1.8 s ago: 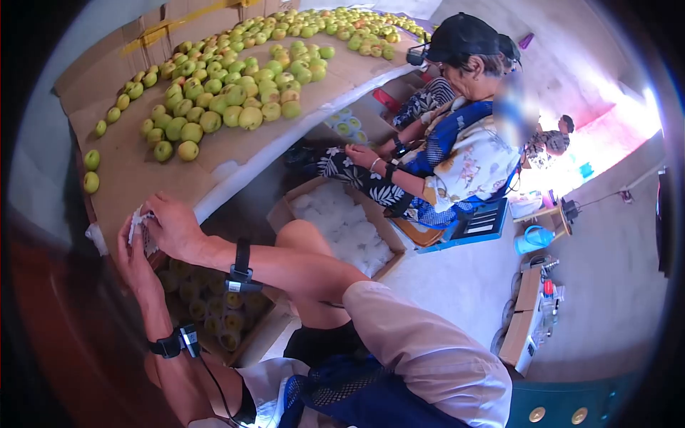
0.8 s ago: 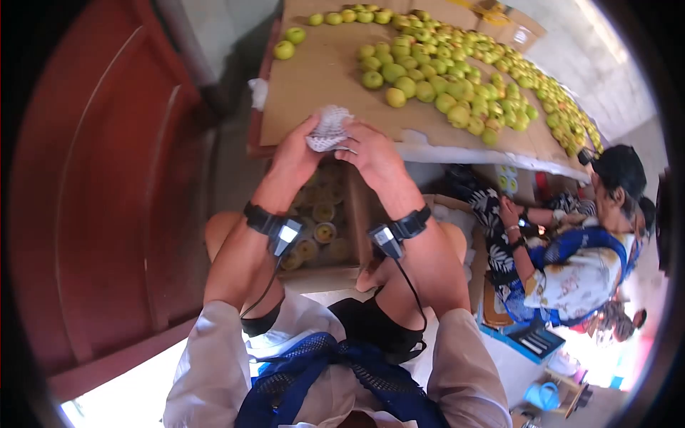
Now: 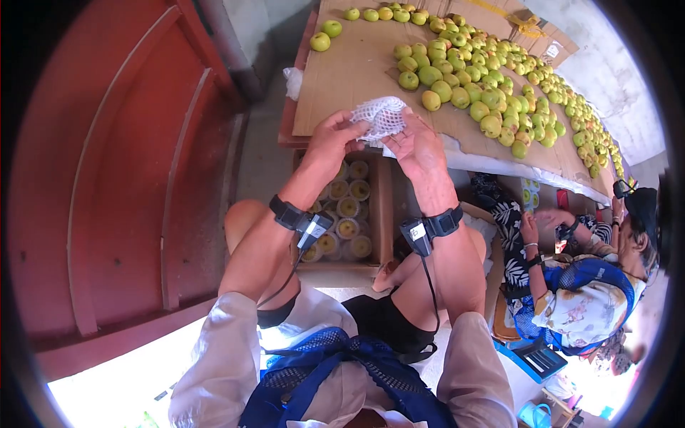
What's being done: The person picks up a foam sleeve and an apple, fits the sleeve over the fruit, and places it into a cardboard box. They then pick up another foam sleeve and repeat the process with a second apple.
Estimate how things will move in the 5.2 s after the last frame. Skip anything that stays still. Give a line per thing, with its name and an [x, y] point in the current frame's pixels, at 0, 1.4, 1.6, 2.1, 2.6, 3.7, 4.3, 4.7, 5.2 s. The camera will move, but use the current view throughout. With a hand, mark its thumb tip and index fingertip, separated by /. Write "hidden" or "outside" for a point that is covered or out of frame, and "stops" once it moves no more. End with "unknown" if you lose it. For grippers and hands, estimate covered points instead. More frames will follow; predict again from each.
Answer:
white foam net sleeve: [379, 119] [371, 123] [368, 126] [366, 130] [348, 114] [362, 124] [372, 134] [373, 145] [352, 115]
left hand: [364, 123]/[364, 116] [361, 123]/[355, 112] [359, 125]/[359, 116] [360, 128]/[363, 112] [344, 110]/[347, 90] [346, 123]/[355, 104] [345, 106]/[363, 107] [362, 109]/[381, 122] [335, 92]/[344, 83]
right hand: [408, 109]/[400, 110] [385, 112]/[385, 106] [377, 116]/[379, 107] [380, 116]/[383, 105] [387, 117]/[380, 111] [373, 120]/[374, 116] [391, 124]/[379, 106] [390, 131]/[378, 109] [410, 117]/[406, 113]

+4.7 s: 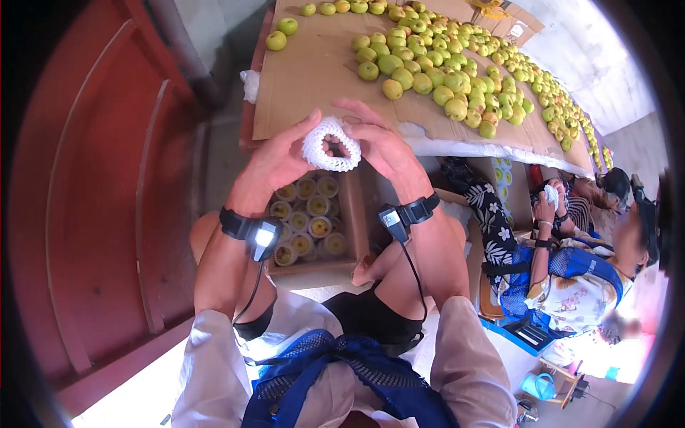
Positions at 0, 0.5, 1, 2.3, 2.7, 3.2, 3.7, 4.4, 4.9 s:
white foam net sleeve: [332, 146] [307, 116] [283, 105] [243, 97] [255, 97] [251, 100] [226, 100] [244, 103] [264, 102]
yellow-green apple: [393, 90] [393, 90] [382, 76] [316, 110] [316, 112] [311, 100] [321, 90] [318, 114] [315, 109]
left hand: [315, 110]/[338, 120] [286, 94]/[295, 83] [257, 91]/[265, 81] [218, 91]/[228, 82] [229, 89]/[240, 80] [226, 92]/[236, 83] [203, 96]/[212, 84] [221, 93]/[232, 83] [238, 90]/[253, 81]
right hand: [348, 129]/[334, 106] [370, 111]/[365, 106] [373, 76]/[388, 69] [314, 124]/[321, 98] [341, 109]/[345, 90] [316, 99]/[310, 88] [334, 79]/[316, 84] [315, 104]/[319, 101] [320, 83]/[319, 89]

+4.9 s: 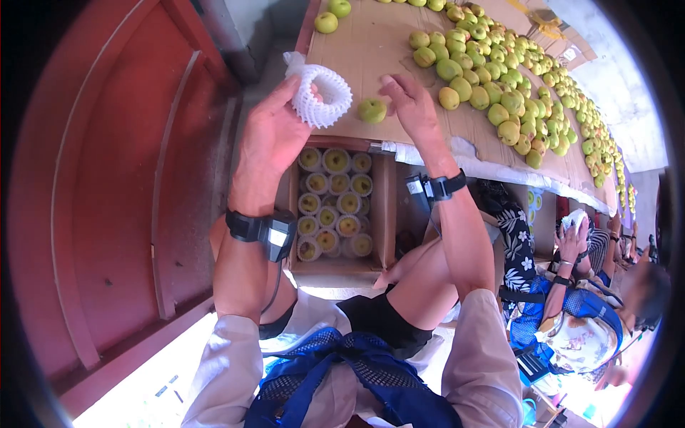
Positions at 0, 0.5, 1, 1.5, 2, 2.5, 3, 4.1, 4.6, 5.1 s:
white foam net sleeve: [321, 96] [361, 104] [373, 106] [371, 108] [374, 104] [380, 99] [389, 99] [360, 158] [339, 174] [326, 184]
yellow-green apple: [371, 110] [371, 110] [371, 110] [372, 109] [375, 101] [381, 97] [390, 96] hidden hidden hidden
left hand: [292, 78]/[309, 69] [343, 81]/[361, 86] [356, 86]/[360, 86] [357, 90]/[355, 96] [354, 81]/[355, 88] [359, 78]/[362, 83] [364, 75]/[370, 85] [353, 106]/[349, 111] unknown
right hand: [384, 83]/[379, 89] [394, 80]/[375, 80] [389, 91]/[387, 97] [386, 92]/[386, 98] [396, 86]/[392, 97] [405, 81]/[399, 87] [417, 82]/[410, 82] [356, 153]/[369, 119] unknown

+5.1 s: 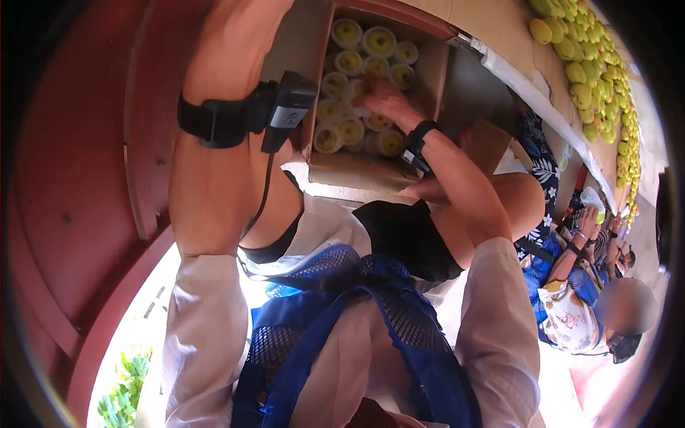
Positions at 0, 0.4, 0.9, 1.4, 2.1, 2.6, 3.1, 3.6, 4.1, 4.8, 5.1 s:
white foam net sleeve: [375, 63] [355, 70] [406, 56] hidden hidden hidden hidden hidden hidden hidden hidden
yellow-green apple: hidden [360, 68] [408, 56] hidden hidden hidden hidden hidden hidden hidden hidden

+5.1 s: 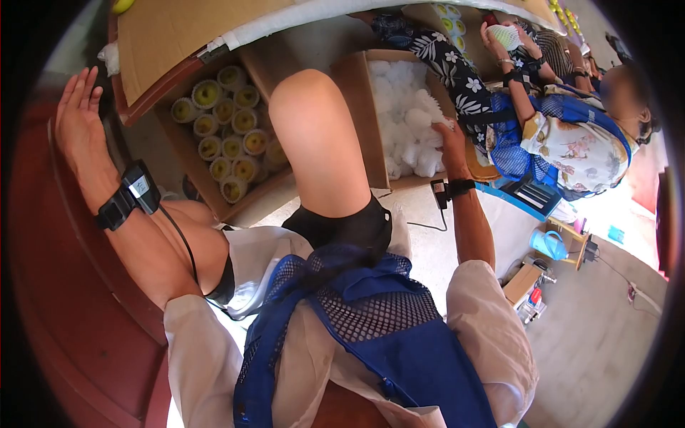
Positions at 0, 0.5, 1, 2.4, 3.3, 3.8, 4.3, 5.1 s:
bunch of white foam net sleeves: [428, 116] [431, 66] outside outside stops
white foam net sleeve: hidden hidden hidden outside [187, 1] outside [196, 0] [172, 3]
left hand: [82, 79]/[79, 76] [75, 81]/[72, 78] [58, 105]/[59, 99] [142, 26]/[145, 23] [175, 6]/[176, 3] [178, 2]/outside [167, 16]/outside [139, 18]/outside
right hand: [435, 125]/[437, 118] [443, 82]/[439, 66] outside outside outside outside outside outside

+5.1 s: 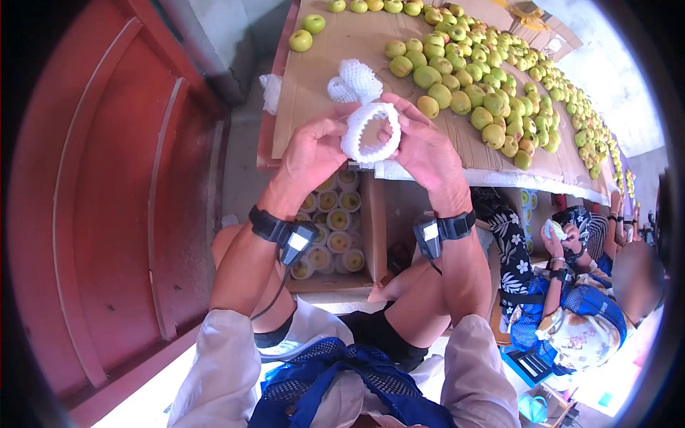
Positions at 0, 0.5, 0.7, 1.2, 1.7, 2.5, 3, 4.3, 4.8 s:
white foam net sleeve: [371, 134] [378, 159] [375, 157] [364, 134] [369, 124] [366, 129] [377, 126] [354, 129] [395, 118]
left hand: [341, 123]/[361, 109] [361, 135]/[383, 138] [369, 142]/[382, 142] [354, 130]/[361, 120] [365, 141]/[364, 113] [339, 115]/[349, 115] [369, 130]/[360, 112] [332, 117]/[331, 116] [338, 115]/[330, 109]
right hand: [402, 122]/[383, 99] [397, 142]/[383, 100] [393, 135]/[386, 101] [367, 140]/[373, 127] [366, 138]/[376, 128] [399, 122]/[392, 120] [409, 118]/[401, 122] [375, 137]/[383, 105] [414, 118]/[422, 96]

